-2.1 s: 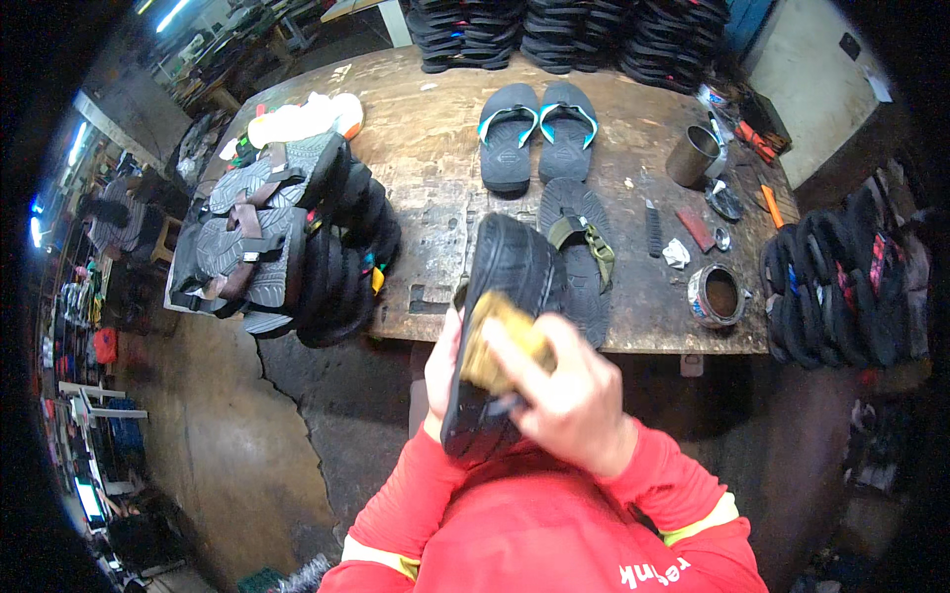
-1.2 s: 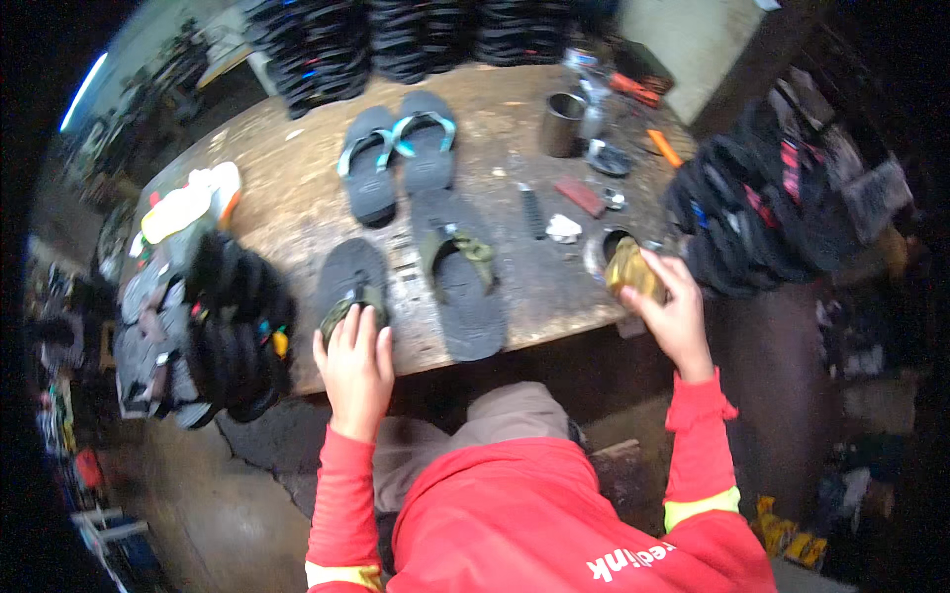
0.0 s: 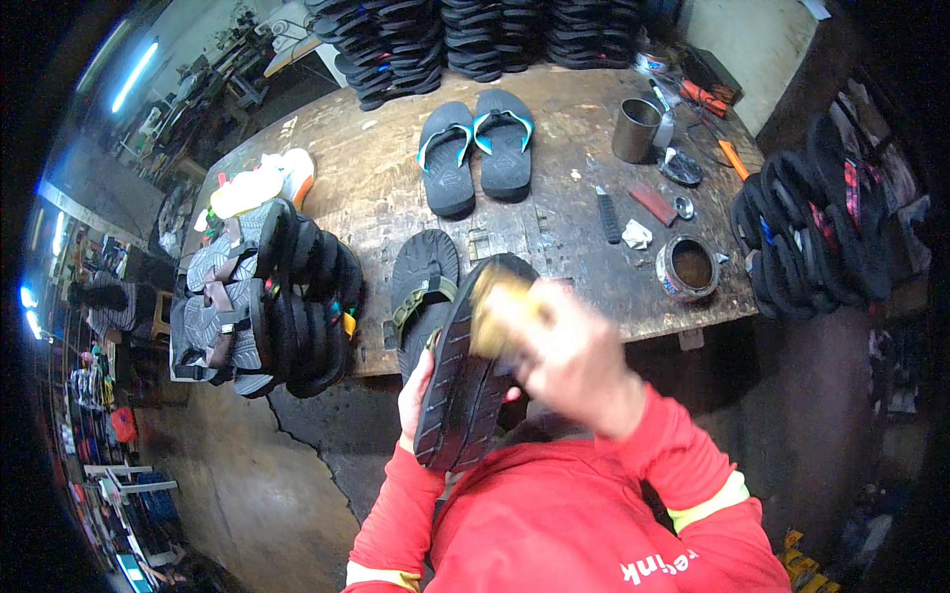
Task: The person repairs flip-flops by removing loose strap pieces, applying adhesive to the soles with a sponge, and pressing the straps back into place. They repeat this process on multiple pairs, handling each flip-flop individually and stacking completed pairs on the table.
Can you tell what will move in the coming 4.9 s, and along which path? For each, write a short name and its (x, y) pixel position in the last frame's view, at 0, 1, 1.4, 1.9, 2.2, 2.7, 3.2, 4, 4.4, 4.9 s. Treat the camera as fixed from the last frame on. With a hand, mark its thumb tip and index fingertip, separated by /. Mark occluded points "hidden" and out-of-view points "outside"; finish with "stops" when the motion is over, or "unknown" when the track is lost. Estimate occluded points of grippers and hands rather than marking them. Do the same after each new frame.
black flip-flop with olive green strap: (468, 368) (462, 396) (449, 361) (444, 383) (440, 408) (439, 382) (469, 359) (522, 344) (532, 359) (535, 364)
yellow sponge: (502, 311) (539, 282) (473, 383) (527, 283) (524, 366) (495, 429) (455, 369) (630, 278) stops
small thread snips: hidden hidden hidden hidden hidden hidden hidden (594, 255) (555, 305) (554, 310)
left hand: (419, 345)/(478, 333) (380, 401)/(443, 365) (384, 359)/(437, 331) (375, 382)/(429, 346) (372, 407)/(428, 376) (382, 369)/(433, 345) (414, 351)/(465, 334) (536, 394)/(547, 369) (543, 411)/(559, 389) (544, 411)/(560, 392)
right hand: (516, 355)/(495, 309) (548, 317)/(523, 266) (504, 421)/(470, 372) (548, 320)/(528, 270) (541, 380)/(515, 338) (515, 441)/(484, 385) (485, 397)/(453, 370) (603, 274)/(599, 250) (568, 302)/(565, 289) (564, 309)/(561, 301)

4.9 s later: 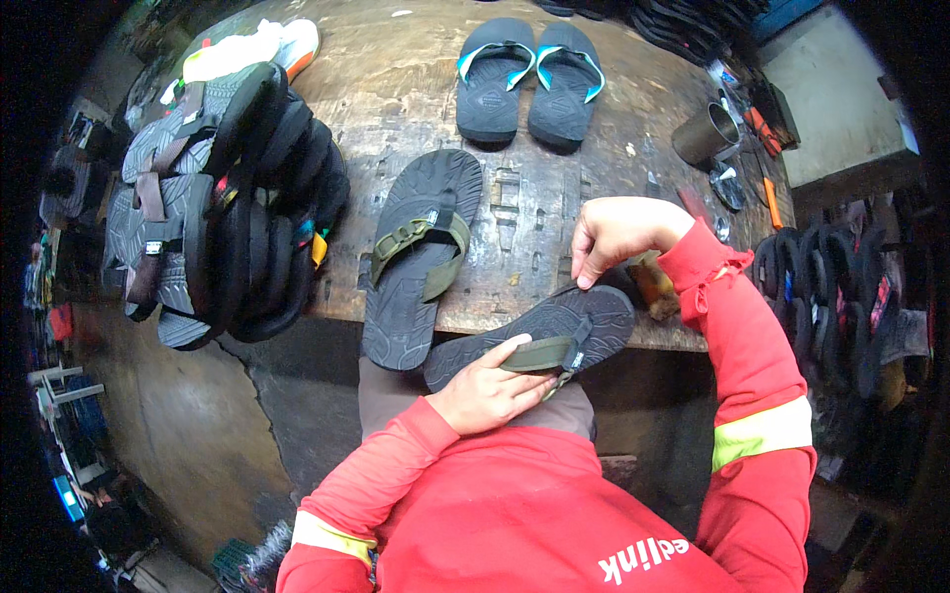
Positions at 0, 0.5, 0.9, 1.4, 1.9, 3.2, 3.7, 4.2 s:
black flip-flop with olive green strap: (419, 258) (419, 258) (419, 258) (419, 258) (419, 258) (419, 258) (430, 224) (433, 378)
black flip-flop with olive green strap: (531, 344) (520, 351) (524, 346) (557, 441) (531, 268) (537, 276) (556, 273) (556, 273)
small thread snips: (568, 289) (519, 314) (531, 307) (695, 248) (622, 348) (582, 365) (519, 435) (537, 340)
left hand: (529, 398)/(551, 382) (533, 397)/(558, 380) (532, 398)/(553, 383) (534, 467)/(550, 438) (545, 301)/(535, 275) (565, 311)/(550, 286) (461, 287)/(434, 221) (424, 446)/(443, 378)
right hand: (582, 293)/(577, 281) (540, 320)/(529, 301) (545, 304)/(537, 287) (705, 268)/(698, 239) (609, 363)/(613, 344) (581, 356)/(577, 347) (527, 450)/(522, 428) (541, 363)/(541, 343)

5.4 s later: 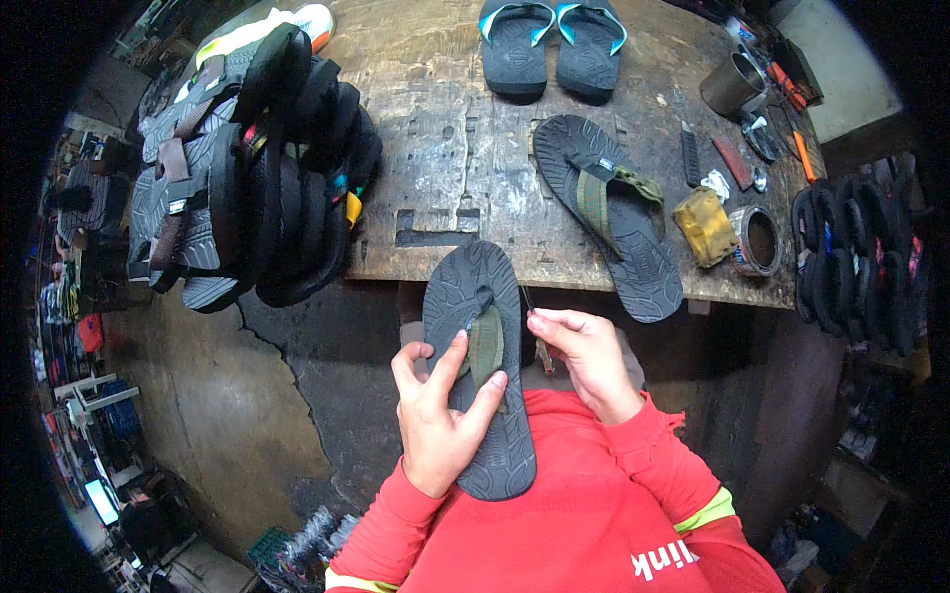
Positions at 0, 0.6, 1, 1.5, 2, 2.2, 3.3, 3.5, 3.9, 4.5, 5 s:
black flip-flop with olive green strap: (479, 368) (474, 368) (466, 368) (477, 216) (477, 216) (477, 216) (474, 209) (475, 210) (473, 214) stops
small thread snips: (536, 326) (536, 328) (543, 317) (583, 344) (565, 336) (579, 306) (500, 223) (501, 224) (504, 218) (494, 200) (471, 198)
left hand: (496, 382)/(458, 337) (489, 393)/(461, 347) (489, 382)/(454, 332) (434, 267)/(424, 238) (411, 316)/(407, 298) (471, 248)/(453, 222) (457, 216)/(457, 216) (456, 222)/(457, 223) (412, 242)/(413, 241) (446, 208)/(442, 214) (443, 199)/(442, 207)
right hand: (534, 323)/(526, 314) (531, 310)/(524, 302) (539, 301)/(532, 295) (577, 341)/(576, 325) (557, 334)/(553, 324) (574, 321)/(577, 297) (500, 229)/(504, 220) (500, 229)/(507, 224) (502, 227)/(505, 209) (490, 208)/(493, 195) (482, 198)/(488, 185)

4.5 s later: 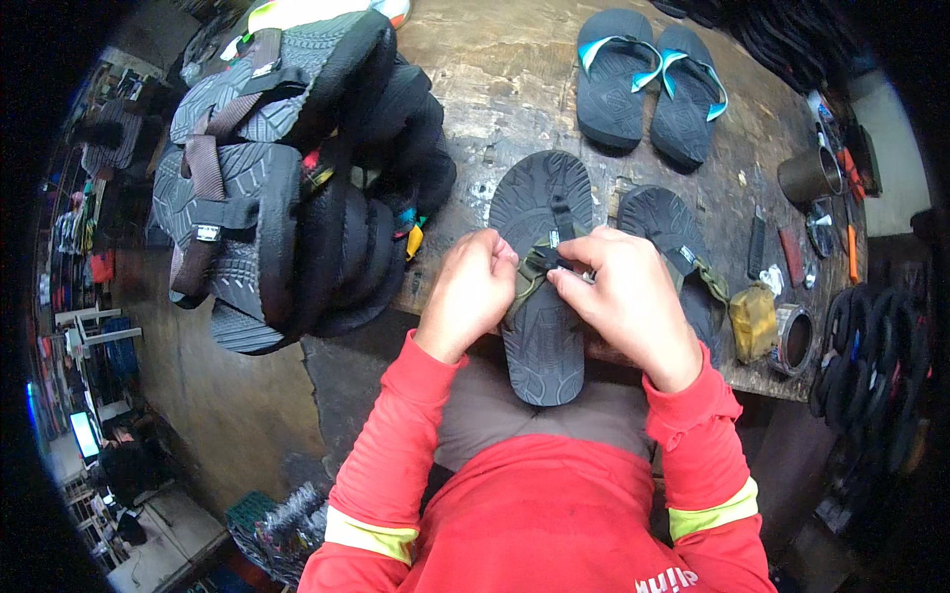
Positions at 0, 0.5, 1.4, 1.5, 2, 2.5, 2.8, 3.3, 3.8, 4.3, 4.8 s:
black flip-flop with olive green strap: (540, 277) (543, 281) (544, 296) (544, 303) (542, 284) (547, 257) (563, 247) (600, 174) (700, 10) (664, 56) (664, 56)
black flip-flop with olive green strap: (675, 259) (675, 259) (675, 259) (675, 259) (675, 259) (675, 259) (675, 259) (636, 253) (680, 69) (667, 119) (662, 117)
small thread snips: (568, 265) (543, 254) (583, 261) (587, 262) (613, 267) (704, 388) (646, 407) (731, 383) (653, 174) hidden hidden
left hand: (511, 252)/(504, 255) (510, 243)/(505, 248) (508, 253)/(507, 252) (509, 249)/(508, 249) (429, 376)/(422, 375) (576, 332)/(561, 295) (618, 293)/(588, 279) (589, 245)/(607, 220) (681, 38)/(684, 22) (631, 76)/(627, 44) (589, 97)/(560, 66)
right hand: (563, 275)/(567, 257) (556, 260)/(562, 242) (547, 243)/(544, 221) (546, 244)/(542, 220) (629, 295)/(627, 274) (699, 387)/(695, 390) (633, 406)/(637, 393) (710, 370)/(702, 352) (677, 188)/(674, 156) (744, 169)/(750, 163) (734, 138)/(747, 143)

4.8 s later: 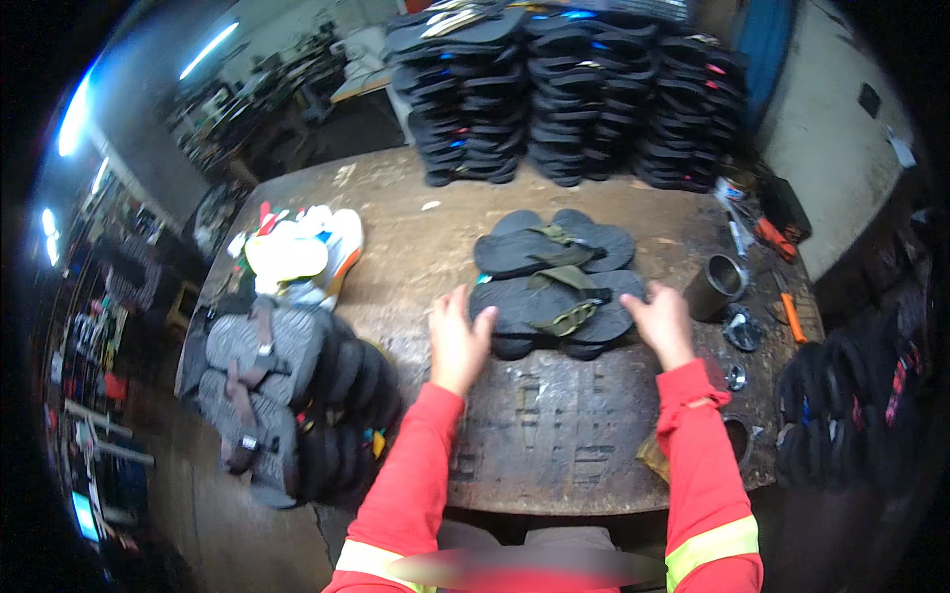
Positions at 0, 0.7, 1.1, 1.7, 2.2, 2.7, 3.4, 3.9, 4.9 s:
yellow sponge: (652, 454) (651, 464) (648, 465) (674, 497) (587, 505) (538, 518) (768, 463) (763, 445) (555, 469)
black flip-flop with brown strap: (264, 341) (262, 349) (260, 385) (491, 434) (493, 444) (498, 457) (501, 442) (447, 481) (474, 528)
black flip-flop with brown strap: (249, 418) (255, 416) (281, 475) (563, 473) (572, 455) stops
left hand: (490, 316)/(467, 293) (226, 375)/(239, 358) (241, 436)/(232, 420) (508, 460)/(498, 457) (554, 538)/(553, 498) (495, 549)/(465, 455) (511, 500)/(500, 464) (443, 509)/(439, 455) (420, 519)/(477, 506)
right hand: (628, 294)/(647, 287) (645, 471)/(665, 435) (637, 473)/(668, 430) (683, 494)/(677, 464) (601, 527)/(582, 503) (538, 537)/(536, 498) (756, 464)/(775, 439) (745, 454)/(761, 431) (556, 493)/(548, 458)

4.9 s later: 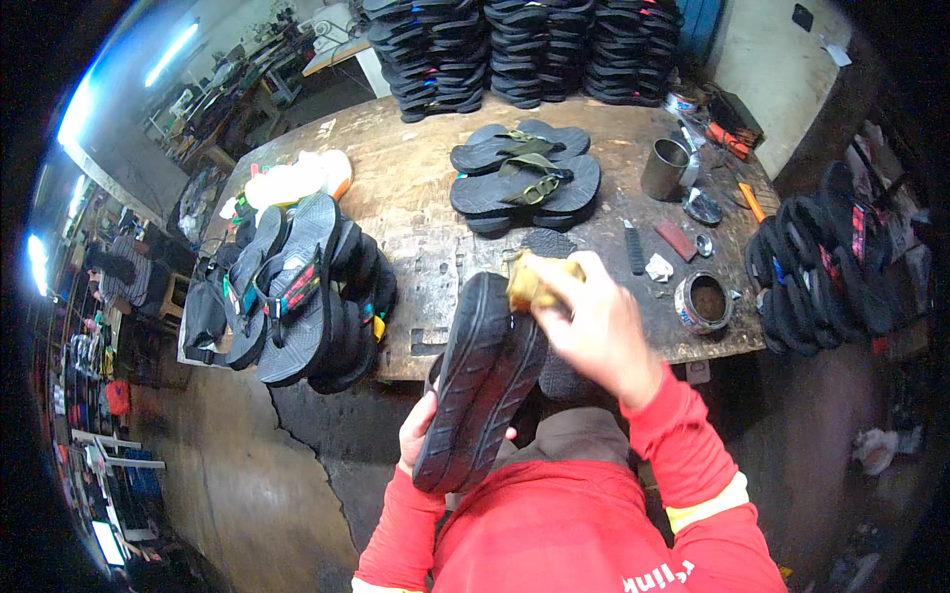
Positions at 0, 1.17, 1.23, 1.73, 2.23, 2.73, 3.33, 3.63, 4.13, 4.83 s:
yellow sponge: (539, 282) (477, 456) (474, 471) (482, 353) (665, 275) (737, 300) (527, 360) (495, 376) (540, 292) (476, 452)
black flip-flop with brown strap: (475, 382) (447, 361) (444, 359) (466, 382) (449, 348) (451, 313) stops
black flip-flop with brown strap: (552, 255) (552, 255) (552, 255) (552, 255) (552, 255) (566, 284) (506, 385) (494, 378) (488, 393) (479, 368)
left hand: (423, 384)/(476, 364) (409, 344)/(456, 321) (406, 339)/(450, 315) (421, 374)/(471, 357) (440, 372)/(443, 345) (579, 341)/(563, 295) (455, 361)/(508, 358) (437, 354)/(488, 346) (415, 374)/(473, 358) (419, 352)/(471, 344)
right hand: (547, 324)/(532, 279) (498, 488)/(461, 454) (501, 503)/(454, 476) (503, 398)/(468, 351) (661, 300)/(671, 254) (726, 316)/(746, 287) (541, 380)/(514, 336) (507, 416)/(486, 371) (541, 327)/(531, 275) (498, 490)/(461, 449)

